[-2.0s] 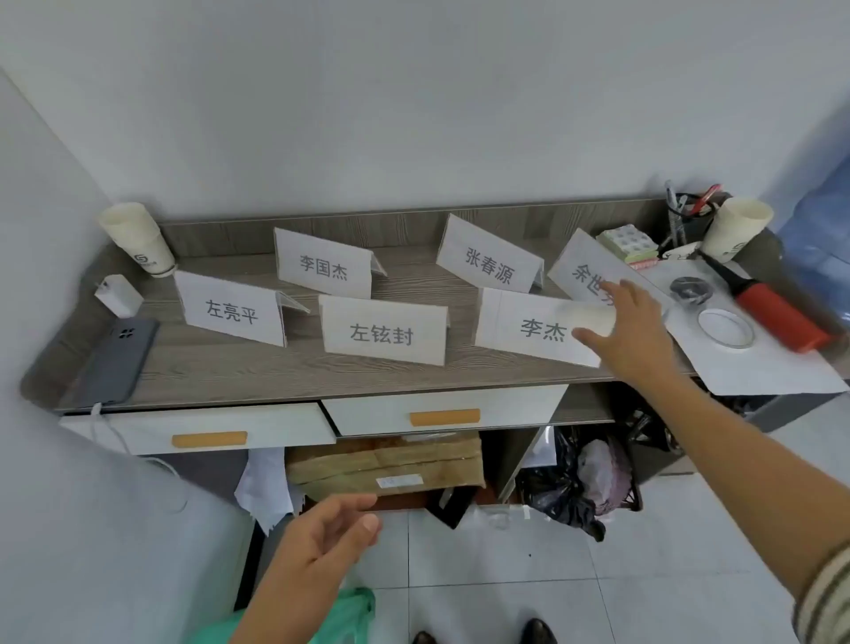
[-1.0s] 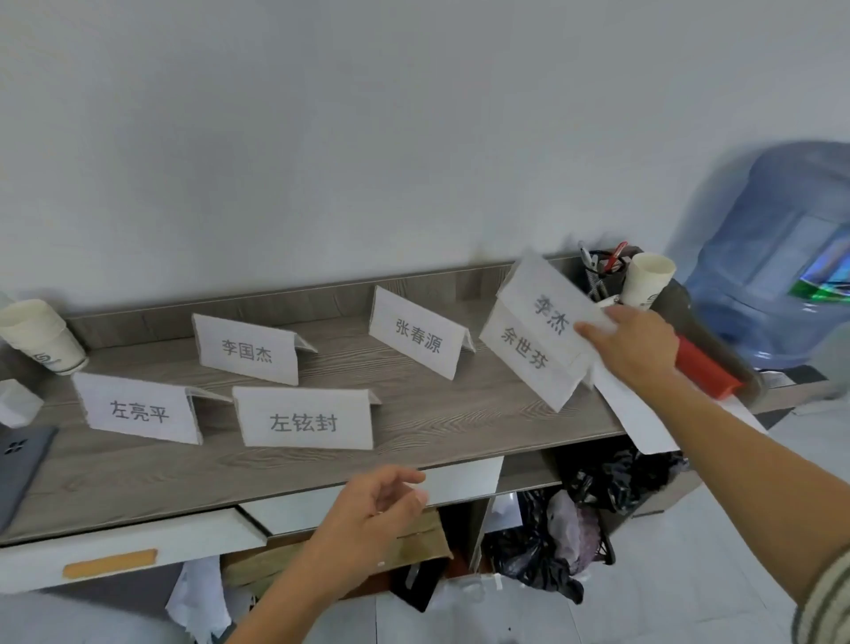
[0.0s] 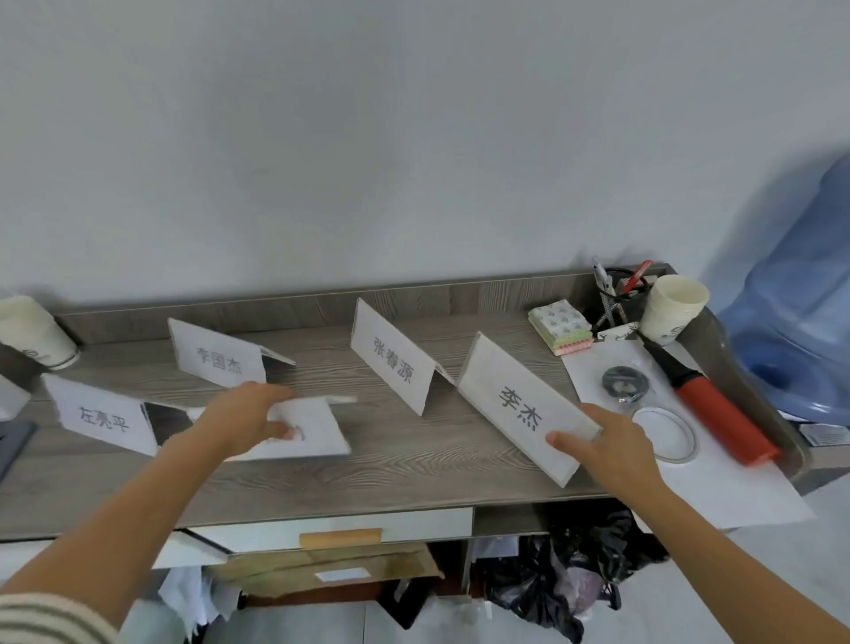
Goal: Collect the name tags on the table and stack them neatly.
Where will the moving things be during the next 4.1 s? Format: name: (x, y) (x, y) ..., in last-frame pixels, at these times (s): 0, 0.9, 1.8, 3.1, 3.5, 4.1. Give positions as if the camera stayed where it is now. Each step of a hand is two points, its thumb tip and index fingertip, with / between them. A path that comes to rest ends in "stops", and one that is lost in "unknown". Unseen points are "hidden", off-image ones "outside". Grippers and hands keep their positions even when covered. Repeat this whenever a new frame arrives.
white name tag 左铉封: (282, 429) (546, 438) (406, 451) (253, 418) hidden hidden
white name tag 张春源: (394, 356) (394, 356) (394, 356) (306, 386) (313, 422) (322, 425)
left hand: (296, 432)/(294, 394) (555, 432)/(568, 370) (336, 409)/(350, 420) (151, 368)/(210, 357) (217, 373)/(224, 355) (108, 423)/(124, 383)
right hand: (549, 433)/(556, 409) (581, 495)/(615, 435) (451, 449)/(466, 415) (319, 367)/(314, 346) (309, 407)/(310, 369) (243, 354)/(256, 347)

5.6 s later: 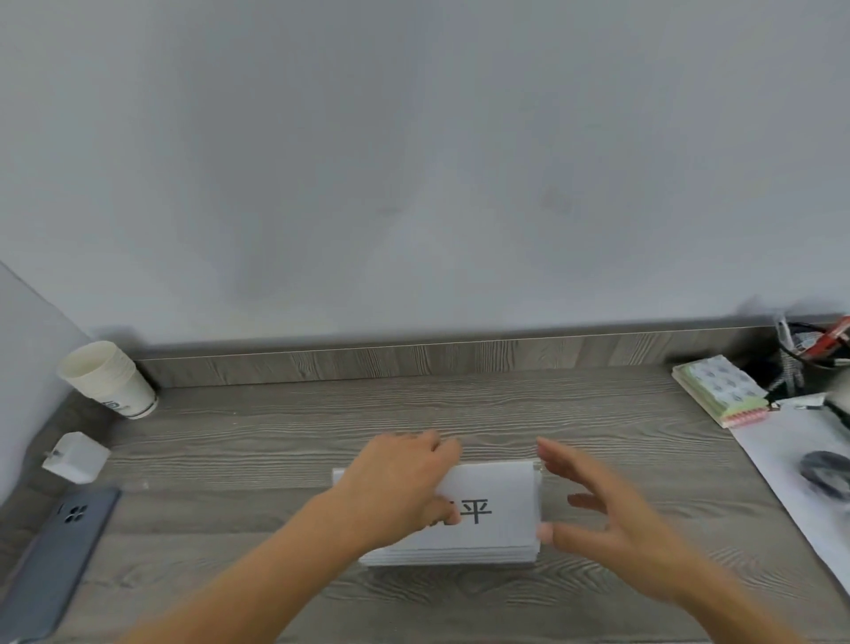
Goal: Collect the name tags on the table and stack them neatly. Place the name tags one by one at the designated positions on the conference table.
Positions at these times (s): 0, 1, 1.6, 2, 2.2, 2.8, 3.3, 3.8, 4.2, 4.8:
white name tag 左亮平: (445, 511) (436, 507) outside hidden hidden hidden hidden hidden hidden hidden
left hand: (466, 502)/(455, 446) (370, 443)/(375, 449) (542, 563)/(548, 573) unknown
right hand: (540, 539)/(532, 439) (506, 441)/(504, 414) outside unknown

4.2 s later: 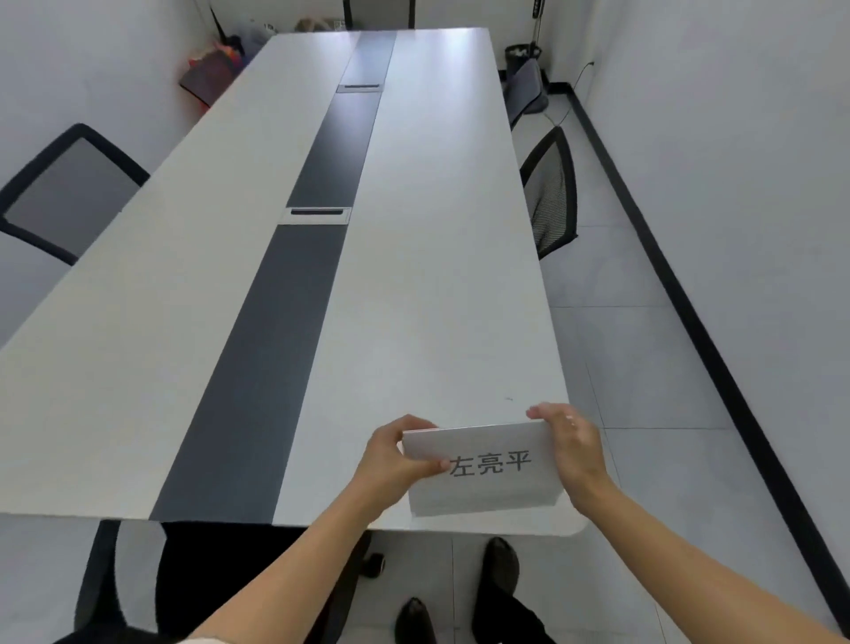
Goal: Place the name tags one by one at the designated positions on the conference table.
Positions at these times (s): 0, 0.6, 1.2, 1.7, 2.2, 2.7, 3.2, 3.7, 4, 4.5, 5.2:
white name tag 李国杰: hidden hidden (487, 430) (487, 430) (487, 430) (487, 430) (487, 430) (487, 430) (487, 430) (469, 404) (285, 488)
white name tag 左亮平: (485, 466) (482, 439) (318, 363) (296, 348) (289, 292) (296, 271) (288, 263) stops
left hand: (452, 466)/(438, 439) (455, 430)/(446, 403) (227, 370)/(234, 375) (233, 386)/(209, 379) (236, 383)/(214, 389) (234, 381)/(215, 390) (234, 381)/(214, 390) (301, 356)/(293, 344) (429, 425)/(420, 374) (425, 385)/(427, 383) (202, 542)/(232, 518)
right hand: (541, 406)/(524, 417) (507, 418)/(500, 390) (332, 335)/(328, 332) (298, 330)/(301, 316) (281, 280)/(266, 253) (293, 262)/(274, 236) (285, 253)/(281, 229) (406, 309)/(405, 304) (477, 371)/(481, 357) (542, 368)/(534, 350) (491, 373)/(489, 359)

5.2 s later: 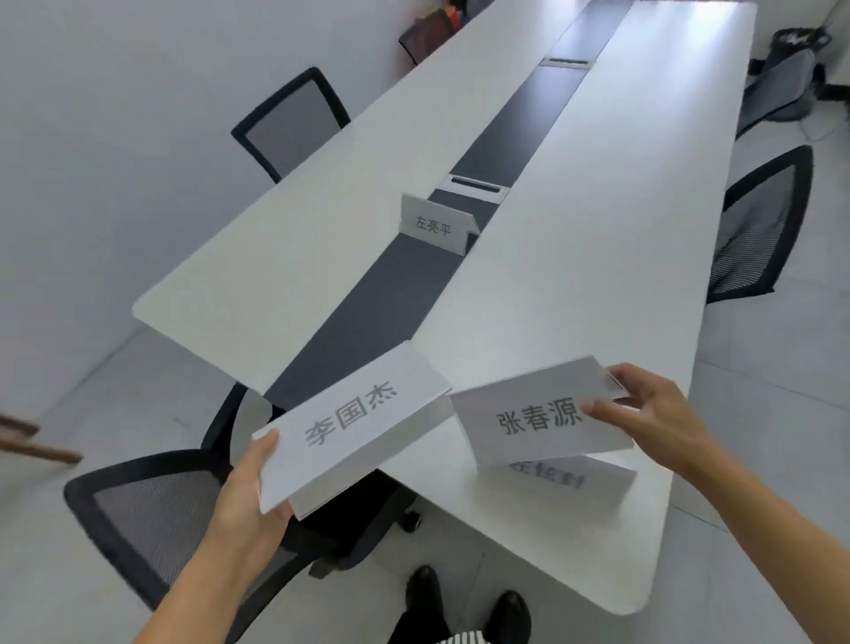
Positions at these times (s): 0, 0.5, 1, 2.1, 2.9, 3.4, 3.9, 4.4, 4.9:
white name tag 张春源: (542, 413) (79, 594) outside outside (49, 110) (136, 46) (241, 50) (324, 67) (374, 100)
white name tag 李国杰: (352, 421) outside outside outside (61, 154) (168, 89) (266, 64) (337, 69) (374, 77)
left hand: (279, 432)/(305, 425) outside outside outside (24, 144)/(34, 145) (143, 70)/(148, 74) (247, 34)/(251, 40) (324, 32)/(330, 44) (372, 42)/(372, 51)
right hand: (582, 404)/(585, 389) (220, 490)/(212, 489) outside outside (117, 135)/(119, 139) (180, 83)/(178, 83) (261, 88)/(267, 94) (334, 105)/(336, 114) (368, 140)/(372, 141)

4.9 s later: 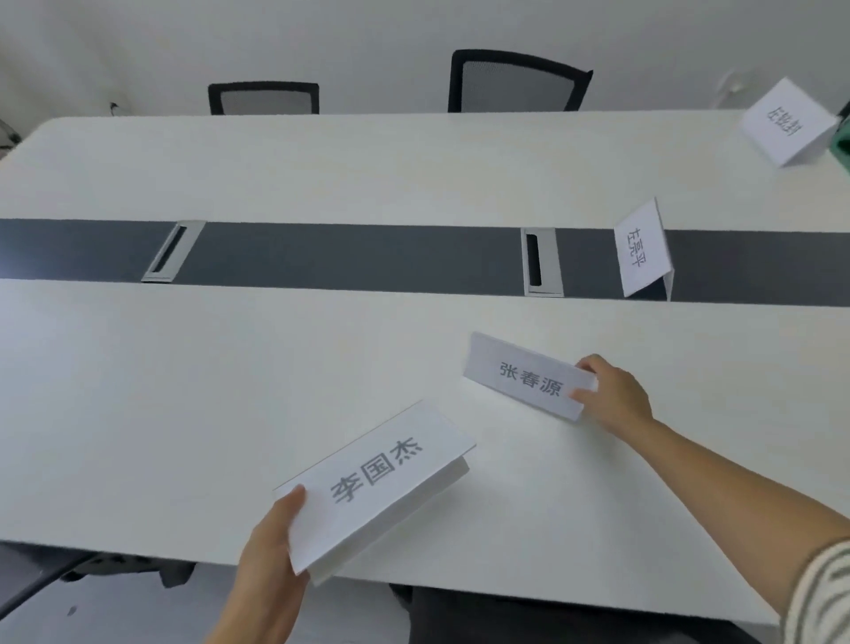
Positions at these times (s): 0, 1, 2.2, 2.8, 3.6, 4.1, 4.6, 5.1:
white name tag 张春源: (530, 377) (524, 304) (501, 310) stops
white name tag 李国杰: (376, 478) (400, 445) outside outside outside outside (85, 300) (76, 285)
left hand: (308, 487)/(331, 484) (348, 449)/(364, 457) outside outside outside outside outside outside
right hand: (574, 393)/(577, 378) (527, 324)/(529, 278) outside outside outside outside (70, 293)/(86, 274) (55, 300)/(69, 263)

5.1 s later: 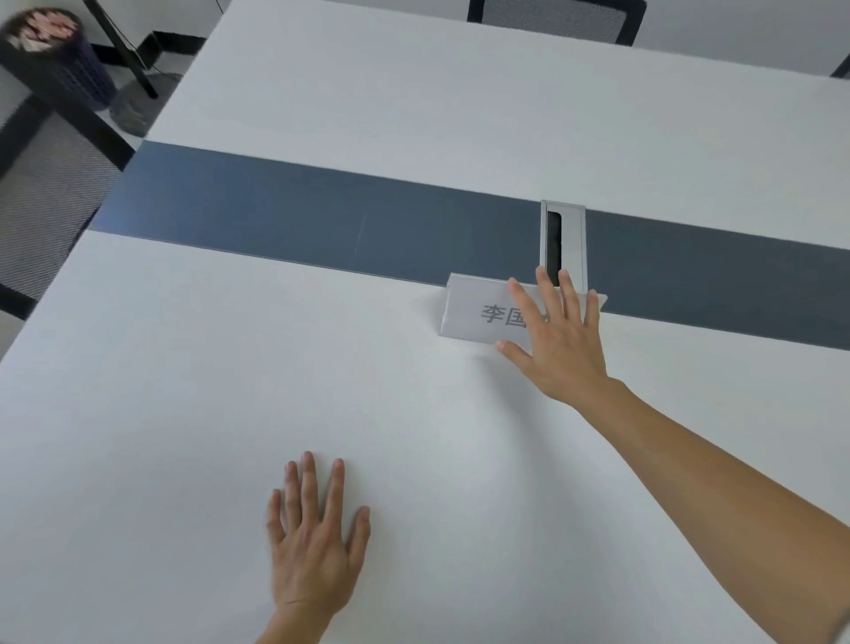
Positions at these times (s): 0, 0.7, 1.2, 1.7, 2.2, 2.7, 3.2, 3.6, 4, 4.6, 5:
left hand: (360, 504)/(332, 468) (360, 511)/(331, 465) outside outside outside unknown
right hand: (501, 341)/(516, 282) (537, 433)/(536, 411) outside unknown

